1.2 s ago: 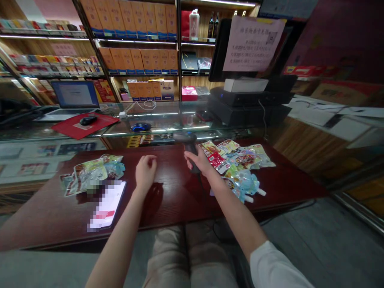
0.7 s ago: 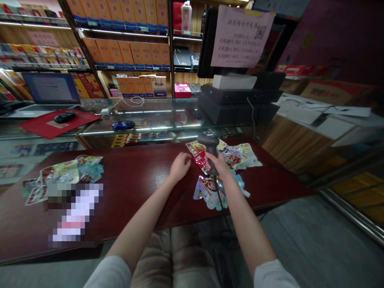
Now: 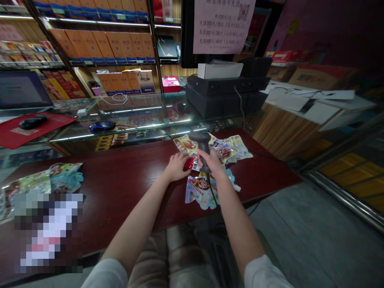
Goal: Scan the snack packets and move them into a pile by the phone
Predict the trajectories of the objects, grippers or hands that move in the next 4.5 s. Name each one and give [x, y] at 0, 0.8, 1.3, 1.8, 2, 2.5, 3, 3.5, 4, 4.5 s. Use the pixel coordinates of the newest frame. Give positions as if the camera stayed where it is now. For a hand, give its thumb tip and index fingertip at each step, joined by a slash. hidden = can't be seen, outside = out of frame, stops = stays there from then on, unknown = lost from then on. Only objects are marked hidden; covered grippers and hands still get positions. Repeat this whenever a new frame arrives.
black handheld barcode scanner: [203, 145] [199, 147] [182, 148] [149, 153] [146, 154] [141, 157] [130, 164] stops
small red snack packet: [192, 163] [167, 148] [142, 149] [108, 160] [109, 159] [108, 153] [105, 152] [107, 153] [107, 153] [98, 158]
left hand: [191, 170]/[191, 158] [164, 144]/[167, 150] [141, 145]/[142, 144] [99, 149]/[122, 153] [105, 151]/[118, 153] [106, 149]/[112, 148] [103, 149]/[108, 147] [103, 149]/[108, 148] [103, 149]/[107, 149] [96, 155]/[91, 155]
right hand: [197, 149]/[201, 150] [193, 152]/[198, 152] [176, 152]/[181, 150] [144, 161]/[152, 159] [141, 162]/[148, 160] [136, 168]/[145, 165] [126, 175]/[131, 172] [128, 175]/[133, 172] [128, 175]/[133, 171] [125, 176]/[134, 173]

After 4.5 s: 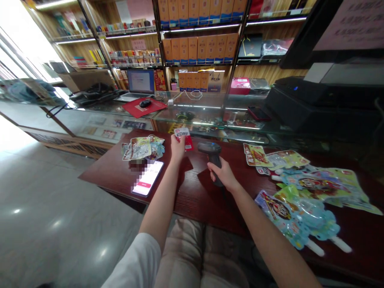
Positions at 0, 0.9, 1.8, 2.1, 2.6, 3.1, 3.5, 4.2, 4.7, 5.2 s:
black handheld barcode scanner: [213, 154] [209, 150] [216, 148] [253, 152] [297, 170] [312, 176] [304, 177] [308, 184] stops
small red snack packet: [184, 139] [153, 149] [176, 153] stops
blue-purple spouted snack pouch: [283, 216] [283, 216] [283, 216] [283, 216] [287, 225] [287, 225] [264, 200] [261, 195] [254, 191] [254, 186]
green-blue spouted snack pouch: [310, 214] [310, 214] [310, 214] [310, 214] [310, 214] [289, 197] [272, 184] [279, 185] stops
left hand: [183, 136]/[180, 135] [151, 144]/[143, 139] [208, 163]/[209, 164] [248, 183]/[249, 183] [287, 218]/[285, 202] [296, 220]/[290, 201] [268, 188]/[261, 175] [251, 209]/[256, 184] [248, 207]/[252, 180] [251, 192]/[246, 181]
right hand: [208, 163]/[213, 163] [204, 158]/[207, 156] [210, 156]/[212, 154] [246, 159]/[246, 157] [289, 177]/[289, 179] [302, 184]/[299, 183] [296, 184]/[295, 185] [301, 191]/[300, 192] stops

